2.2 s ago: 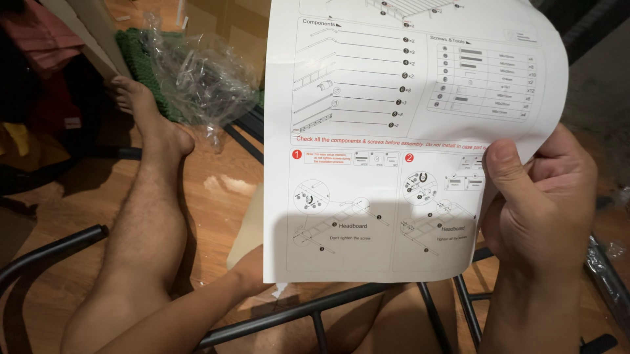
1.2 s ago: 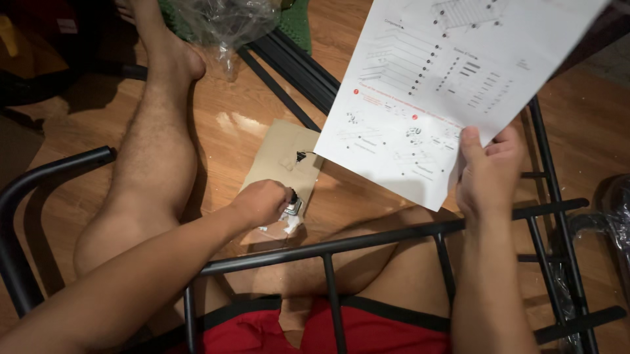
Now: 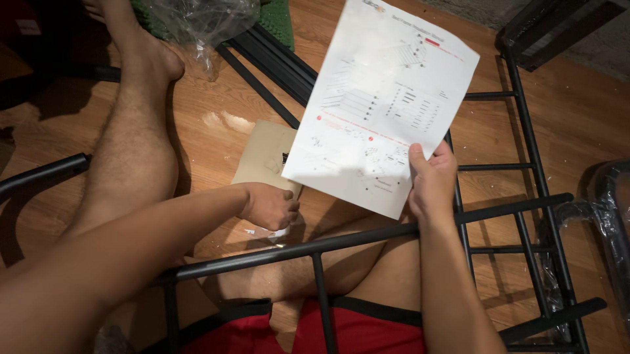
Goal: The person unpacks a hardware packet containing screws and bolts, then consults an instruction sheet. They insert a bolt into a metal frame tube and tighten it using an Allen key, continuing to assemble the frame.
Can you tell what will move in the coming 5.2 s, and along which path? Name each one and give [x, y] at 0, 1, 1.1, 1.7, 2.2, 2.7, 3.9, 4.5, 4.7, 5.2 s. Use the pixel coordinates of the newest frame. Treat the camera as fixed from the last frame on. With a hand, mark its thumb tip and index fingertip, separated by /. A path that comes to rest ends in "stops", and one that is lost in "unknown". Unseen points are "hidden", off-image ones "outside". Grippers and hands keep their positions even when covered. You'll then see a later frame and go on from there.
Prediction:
white instruction sheet: [382, 106] [406, 119] [399, 130] [387, 147] stops
silver Allen key: hidden [280, 195] [282, 193] [282, 207] [321, 212] [332, 213] stops
silver Allen key: hidden [285, 193] [288, 191] [291, 186] [321, 197] [317, 185] stops
left hand: [274, 219]/[278, 217] [268, 191]/[278, 191] [266, 186]/[277, 186] [281, 182]/[292, 182] [273, 215]/[282, 209] [274, 212]/[280, 210] [282, 215]/[290, 214] [282, 172]/[277, 186] [282, 203]/[283, 198] [285, 200]/[284, 200]
right hand: [414, 143]/[414, 130] [438, 136]/[436, 130] [431, 142]/[429, 138] [306, 196]/[297, 189] [328, 203]/[328, 196] [329, 191]/[328, 188] [330, 187]/[326, 185] [331, 184]/[325, 184] [331, 185]/[327, 185] [329, 190]/[327, 186]

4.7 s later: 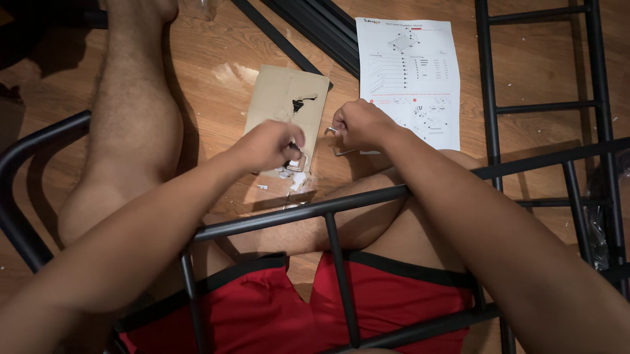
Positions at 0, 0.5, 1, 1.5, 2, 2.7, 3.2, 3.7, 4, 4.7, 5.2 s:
white instruction sheet: [408, 85] [408, 85] [408, 85] [408, 85] [398, 84] outside outside outside outside outside outside
silver Allen key: [332, 130] [332, 130] [334, 143] [328, 139] stops
small black plastic spacer: hidden hidden hidden [295, 152] [289, 142] hidden hidden hidden hidden [286, 146] [284, 142]
left hand: [294, 153]/[296, 147] [298, 148]/[297, 149] [295, 145]/[293, 146] [290, 149]/[289, 149] [283, 143]/[291, 141] [283, 159]/[291, 155] [279, 160]/[288, 154] [276, 160]/[286, 153] [281, 157]/[288, 151] [283, 142]/[282, 142] [283, 142]/[282, 145]
right hand: [346, 134]/[341, 134] [343, 138]/[342, 134] [338, 150]/[339, 146] [347, 119]/[348, 112] [437, 101]/[443, 99] outside outside outside outside outside outside

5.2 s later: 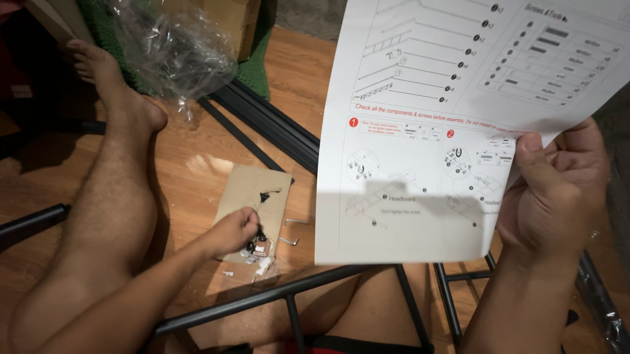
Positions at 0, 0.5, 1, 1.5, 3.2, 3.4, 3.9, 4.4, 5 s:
white instruction sheet: [458, 98] [396, 161] [357, 190] stops
small black plastic spacer: [256, 226] [208, 166] [29, 291] [73, 309] hidden hidden hidden hidden [262, 182]
left hand: [255, 226]/[254, 229] [203, 158]/[203, 168] [8, 277]/[31, 267] [49, 293]/[78, 272] [170, 224]/[178, 222] [156, 251]/[164, 247] [159, 260]/[167, 254] [269, 213]/[271, 208] [266, 187]/[270, 183]
right hand: [528, 131]/[541, 101] [432, 176]/[430, 169] [314, 226]/[311, 215] [310, 208]/[306, 204] [164, 289]/[129, 285] outside [37, 349]/[7, 350] [271, 212]/[272, 206] [290, 211]/[279, 205]

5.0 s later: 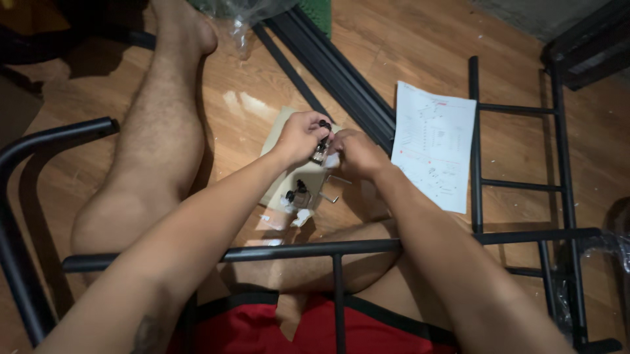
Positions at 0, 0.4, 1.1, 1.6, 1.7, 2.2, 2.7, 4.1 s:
black ladder-shaped headboard panel: [394, 300] [394, 300] [394, 300] [394, 300] [394, 300] [394, 300] [279, 299] [418, 292]
curved black metal tube: [18, 270] [18, 270] [18, 270] [18, 270] [18, 270] [18, 270] [70, 330] [137, 272]
bunch of black bolts: [321, 151] [327, 147] [355, 156] [346, 157] stops
left hand: [328, 130]/[332, 127] [335, 119]/[337, 118] [314, 153]/[319, 152] [339, 122]/[340, 116] [346, 130]/[348, 121] outside [45, 230]/[38, 246] [168, 217]/[143, 236]
right hand: [345, 159]/[335, 151] [329, 138]/[326, 136] [362, 165]/[368, 156] [347, 143]/[345, 138] [348, 144]/[345, 139] [348, 146]/[355, 136] [261, 255]/[275, 241] [361, 237]/[382, 242]

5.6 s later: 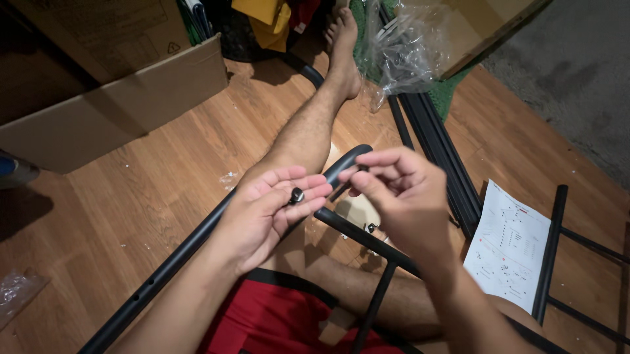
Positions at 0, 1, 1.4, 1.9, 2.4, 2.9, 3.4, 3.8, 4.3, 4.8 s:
curved black metal tube: [290, 214] [290, 214] [290, 214] [290, 214] [290, 214] [263, 236] [275, 228] [281, 226] [289, 221] [294, 221]
small black plastic spacer: [296, 196] [330, 200] [301, 174] [283, 174] [289, 183] [288, 186] [293, 192] [295, 199] [298, 198] [301, 200]
long black bolt: [360, 169] [346, 193] [311, 163] [288, 171] [292, 180] [290, 184] [293, 190] [294, 197] [298, 196] [301, 199]
left hand: [290, 181]/[306, 171] [328, 202]/[330, 188] [294, 176]/[301, 167] [271, 165]/[276, 174] [291, 192]/[291, 183] [291, 193]/[287, 177] [291, 195]/[289, 179] [289, 201]/[291, 186] [298, 202]/[301, 187] [298, 203]/[298, 192]
right hand: [358, 174]/[359, 161] [366, 185]/[372, 176] [322, 158]/[324, 151] [288, 179]/[284, 166] [294, 189]/[294, 184] [289, 191]/[294, 186] [300, 196]/[297, 187] [305, 191]/[305, 189] [319, 202]/[311, 179] [318, 203]/[312, 182]

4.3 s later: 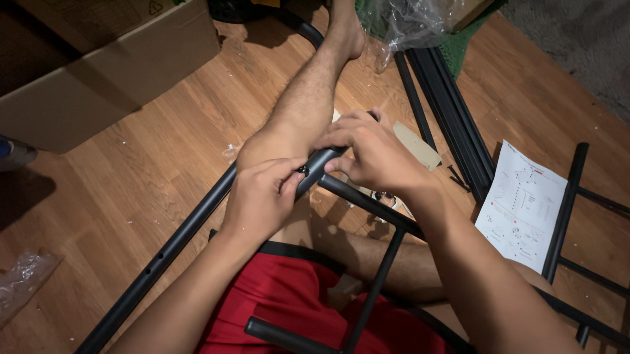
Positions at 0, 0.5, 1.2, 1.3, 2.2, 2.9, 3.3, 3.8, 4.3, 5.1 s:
black ladder-shaped headboard panel: [423, 300] [423, 300] [445, 308] [446, 309] [442, 309] [416, 299] [414, 303] [423, 297] [428, 293] [424, 301]
curved black metal tube: [293, 197] [298, 197] [289, 204] [289, 202] [269, 233] [258, 247] [256, 255] [249, 283] [255, 283] [255, 283]
small black plastic spacer: [302, 171] [305, 173] [303, 173] [302, 172] [292, 165] [298, 168] [297, 173] [295, 179] [301, 181] [310, 183]
long black bolt: [302, 169] [305, 172] [304, 173] [305, 173] [314, 175] [310, 176] [305, 178] [297, 179] [302, 181] [310, 183]
left hand: [302, 175]/[304, 159] [302, 177]/[301, 165] [316, 188]/[307, 166] [316, 184]/[311, 170] [309, 172]/[310, 179] [312, 174]/[314, 187] [304, 168]/[313, 175] [296, 173]/[313, 191] [301, 178]/[322, 188] [308, 184]/[314, 177]
right hand: [324, 174]/[315, 151] [324, 176]/[316, 153] [390, 215]/[385, 200] [395, 224]/[390, 209] [399, 220]/[400, 208] [396, 220]/[396, 214] [392, 221]/[393, 215] [418, 227]/[415, 228] [420, 223]/[419, 227] [415, 221]/[415, 221]

